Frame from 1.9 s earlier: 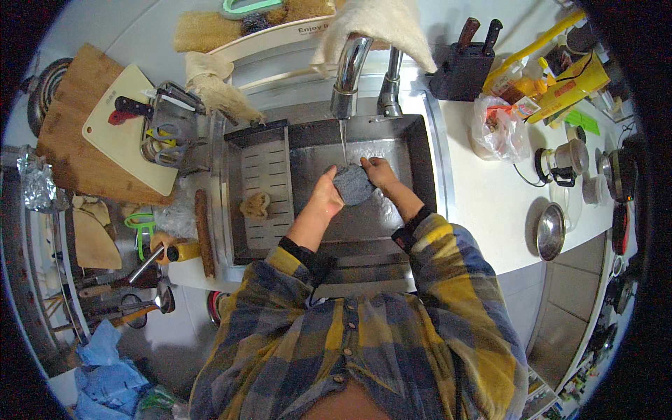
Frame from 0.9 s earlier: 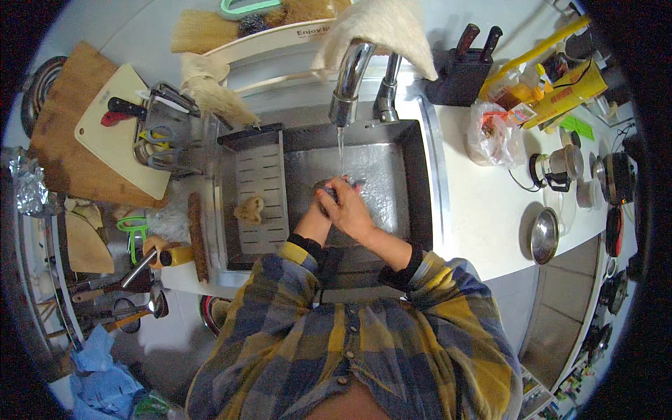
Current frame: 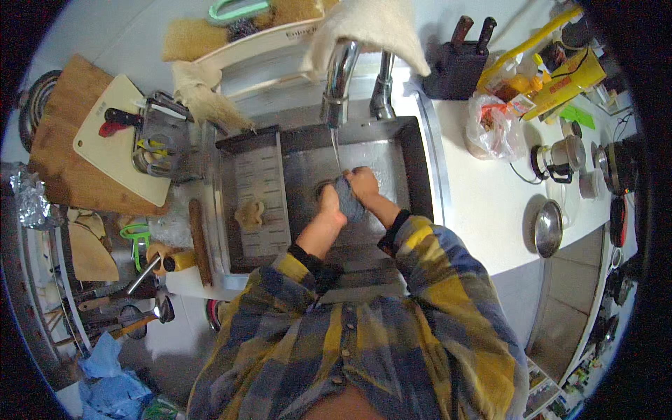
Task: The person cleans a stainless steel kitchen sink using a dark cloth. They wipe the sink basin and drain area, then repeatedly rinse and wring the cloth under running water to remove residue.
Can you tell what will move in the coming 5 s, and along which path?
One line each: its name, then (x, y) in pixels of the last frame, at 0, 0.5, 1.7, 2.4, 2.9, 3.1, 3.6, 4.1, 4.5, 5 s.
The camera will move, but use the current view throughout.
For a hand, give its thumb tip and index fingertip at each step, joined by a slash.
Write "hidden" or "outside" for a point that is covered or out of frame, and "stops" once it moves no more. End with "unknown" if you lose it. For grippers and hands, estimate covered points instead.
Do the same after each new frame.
dark gray dishcloth: (348, 198) (354, 186) (385, 147) (343, 229) hidden hidden hidden (306, 163) (344, 183) (384, 151)
left hand: (339, 179)/(350, 176) (323, 186)/(334, 191) (300, 212)/(316, 206) (276, 216)/(291, 206) (280, 219)/(296, 208) (280, 216)/(295, 208) (271, 224)/(288, 216) (277, 228)/(293, 220) (286, 221)/(303, 212) (293, 223)/(308, 217)
right hand: (343, 171)/(351, 181) (368, 179)/(375, 170) (390, 150)/(384, 144) (339, 227)/(330, 219) (326, 251)/(310, 242) (315, 234)/(302, 222) (295, 220)/(286, 206) (312, 176)/(314, 159) (347, 180)/(347, 172) (386, 154)/(389, 142)

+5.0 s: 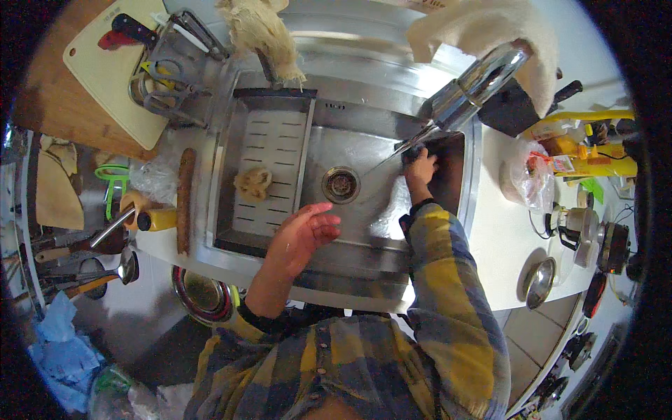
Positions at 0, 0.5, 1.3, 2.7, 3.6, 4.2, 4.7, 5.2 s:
dark gray dishcloth: (411, 155) (349, 173) (350, 178) (367, 177) (361, 182) (422, 147) (370, 172) (387, 164)
left hand: (310, 209)/(328, 206) (320, 193)/(329, 194) (356, 160)/(364, 163) (348, 154)/(366, 167) (352, 162)/(368, 166) (360, 184)/(371, 185) (358, 182)/(371, 183) (343, 188)/(355, 189)
right hand: (412, 159)/(419, 148) (352, 170)/(363, 158) (362, 160)/(365, 171) (369, 159)/(368, 161) (379, 162)/(383, 170) (415, 158)/(429, 151) (374, 181)/(374, 167) (428, 143)/(419, 140)

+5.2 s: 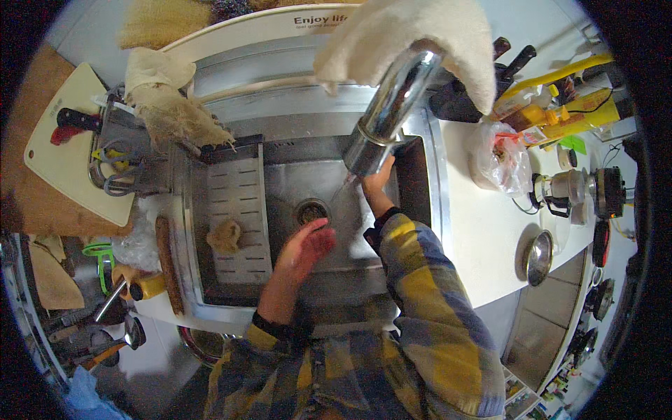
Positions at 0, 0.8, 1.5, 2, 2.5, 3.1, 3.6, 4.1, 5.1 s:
dark gray dishcloth: (354, 184) (381, 163) (336, 196) (384, 173) (343, 220) (375, 257) (313, 250) (322, 232) (338, 196)
left hand: (309, 224)/(323, 220) (311, 225)/(327, 221) (306, 231)/(325, 225) (286, 242)/(304, 234) (262, 242)/(280, 229) (249, 254)/(266, 243) (253, 260)/(271, 248) (242, 269)/(258, 260) (268, 256)/(283, 244)
right hand: (391, 152)/(383, 151) (375, 168)/(390, 156) (333, 209)/(328, 200) (383, 182)/(387, 173) (343, 217)/(343, 208) (385, 255)/(383, 251) (311, 258)/(300, 249) (294, 239)/(284, 225) (333, 202)/(339, 191)

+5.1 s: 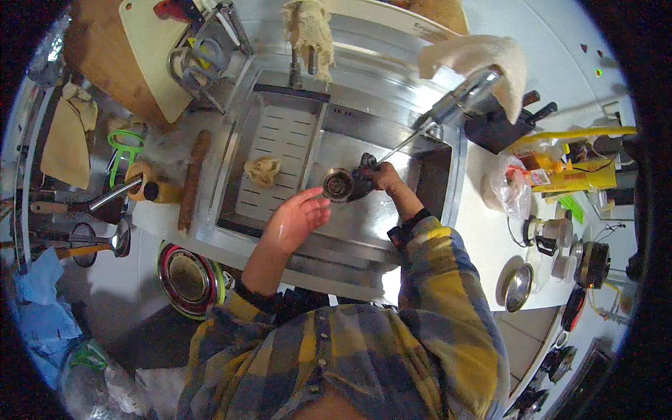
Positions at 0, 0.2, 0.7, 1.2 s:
dark gray dishcloth: (364, 175) (374, 172) (352, 184) (356, 182)
left hand: (305, 194)/(320, 189) (341, 184)/(347, 191) (347, 169)/(358, 172) (353, 161)/(359, 167)
right hand: (360, 178)/(366, 172) (369, 172)/(377, 167) (352, 197)/(355, 190) (368, 165)/(368, 178)

